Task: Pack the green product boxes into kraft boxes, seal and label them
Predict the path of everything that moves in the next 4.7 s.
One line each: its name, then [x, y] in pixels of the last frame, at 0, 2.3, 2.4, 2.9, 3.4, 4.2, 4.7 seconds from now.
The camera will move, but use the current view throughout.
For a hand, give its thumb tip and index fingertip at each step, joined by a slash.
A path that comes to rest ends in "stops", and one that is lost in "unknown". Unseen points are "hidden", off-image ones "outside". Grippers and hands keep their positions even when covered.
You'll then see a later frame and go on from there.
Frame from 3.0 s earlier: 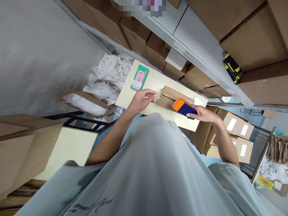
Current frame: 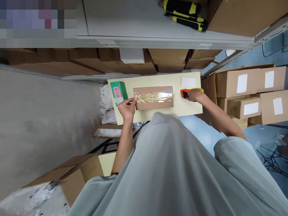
small kraft cardboard box: [153, 98] [155, 91] [154, 85] [157, 94] [150, 88] [150, 94] [152, 97]
orange and blue tape dispenser: [190, 94] [120, 4] stops
left hand: [136, 98]/[136, 98] [144, 105]/[140, 100] [142, 105]/[139, 99] [138, 102]/[139, 96] [122, 97]/[132, 97] [142, 103]/[140, 95] [136, 106]/[130, 100]

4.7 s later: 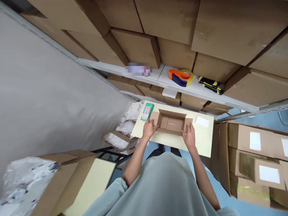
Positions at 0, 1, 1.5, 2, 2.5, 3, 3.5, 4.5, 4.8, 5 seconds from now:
small kraft cardboard box: [171, 122] [58, 210] outside outside stops
large white packing paper sheet: hidden outside outside outside outside outside outside [58, 214] outside [56, 213]
left hand: [156, 126]/[154, 119] outside outside outside outside outside outside outside outside outside
right hand: [183, 130]/[185, 125] [96, 178]/[94, 167] [64, 202]/[65, 194] outside/[10, 209] outside outside outside/[35, 213] [55, 208]/[60, 205] outside/[44, 212] [56, 212]/[63, 208]

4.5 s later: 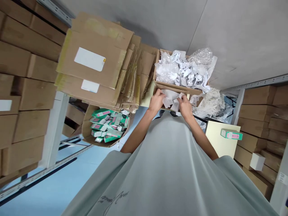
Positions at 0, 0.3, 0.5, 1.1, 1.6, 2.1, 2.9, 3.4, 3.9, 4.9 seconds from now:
small kraft cardboard box: [173, 99] [173, 99] [173, 99] [170, 99] [181, 111] [211, 144] [235, 170] stops
green and pink product box: [232, 135] [232, 135] [232, 135] [232, 135] [232, 135] [232, 135] [232, 135] [231, 136] [252, 148] [230, 167]
large white packing paper sheet: [171, 100] [172, 99] [172, 98] [168, 102] [177, 112] [206, 140] [234, 170] [237, 171] [237, 171] hidden
left hand: [162, 99]/[167, 98] [163, 101]/[170, 97] [163, 104]/[168, 98] [154, 100]/[152, 94] [161, 109]/[161, 109] [198, 130]/[197, 129] [230, 154]/[228, 152] [225, 142]/[227, 134] [243, 151]/[246, 144] [230, 158]/[234, 161]
right hand: [181, 103]/[177, 100] [179, 102]/[177, 94] [178, 105]/[175, 102] [184, 106]/[186, 106] [193, 123]/[192, 125] [210, 157]/[206, 158] [231, 183]/[223, 179] [243, 192]/[233, 185] [253, 201]/[245, 194] [228, 177]/[232, 175]

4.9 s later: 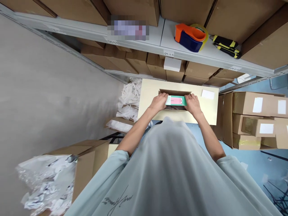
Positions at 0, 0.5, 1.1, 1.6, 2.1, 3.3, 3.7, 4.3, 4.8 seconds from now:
small kraft cardboard box: [175, 101] [175, 101] [175, 101] [172, 107] [118, 165] [74, 211] stops
green and pink product box: [176, 101] [173, 102] [173, 103] [170, 110] [116, 174] outside stops
small white packing paper wad: hidden hidden hidden hidden hidden [52, 186] outside [69, 215] [78, 210]
white packing paper sheet: hidden hidden hidden hidden hidden outside outside outside [18, 168]
left hand: [163, 104]/[168, 97] [163, 104]/[166, 99] [162, 102]/[160, 95] [154, 110]/[155, 112] [108, 180]/[110, 181] outside outside/[61, 210] [98, 191]/[101, 184] outside
right hand: [186, 105]/[185, 97] [181, 101]/[179, 100] [188, 105]/[190, 103] [189, 109]/[188, 110] [139, 146]/[143, 145] [53, 190]/[61, 180] outside [78, 210]/[84, 202] [21, 168]/[24, 158]

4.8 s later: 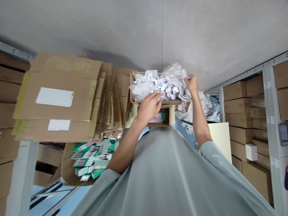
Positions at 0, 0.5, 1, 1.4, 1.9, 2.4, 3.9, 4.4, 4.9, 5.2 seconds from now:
small kraft cardboard box: [158, 116] [158, 116] [158, 116] [158, 116] [158, 116] [158, 116] [198, 147] [232, 168] [235, 166] [237, 166]
green and pink product box: [158, 117] [158, 117] [158, 117] [158, 117] [158, 117] hidden [198, 150] [236, 171] [244, 171] [244, 171]
white packing paper sheet: [184, 77] [183, 81] [183, 83] [184, 86] [182, 97] [154, 116] [193, 143] [226, 161] [230, 162] hidden
left hand: [160, 100]/[164, 96] [164, 98]/[167, 94] [181, 104]/[182, 96] [173, 99]/[173, 92] [176, 98]/[176, 89] [151, 114]/[151, 111] [184, 137]/[183, 138] [222, 152]/[220, 150] [224, 164]/[227, 159] [228, 156]/[237, 150]
right hand: [185, 78]/[187, 76] [183, 81]/[182, 81] [181, 86]/[182, 83] [187, 83]/[185, 84] [193, 91]/[190, 90] [164, 112]/[161, 111] [205, 161]/[203, 161] [230, 181]/[227, 180] [226, 172]/[225, 170] [227, 170]/[235, 175]

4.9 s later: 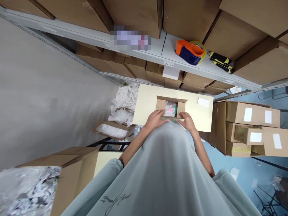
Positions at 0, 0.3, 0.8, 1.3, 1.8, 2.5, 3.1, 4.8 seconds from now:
small kraft cardboard box: [171, 109] [170, 106] [170, 108] [170, 107] [169, 106] [160, 115] stops
orange and blue tape dispenser: [190, 52] [190, 52] [190, 52] [190, 52] [190, 52] [189, 50] [159, 98] [170, 111]
left hand: [167, 118]/[166, 110] [163, 108]/[159, 95] [159, 107]/[159, 106] [160, 105]/[161, 104] [160, 98]/[163, 96] [173, 82]/[175, 82] [155, 111]/[156, 107] [122, 117]/[123, 115]
right hand: [176, 118]/[178, 114] [179, 111]/[186, 103] [182, 110]/[182, 110] [184, 109]/[182, 109] [186, 92]/[187, 91] [190, 61]/[193, 53] [154, 108]/[155, 104] [170, 122]/[173, 120]

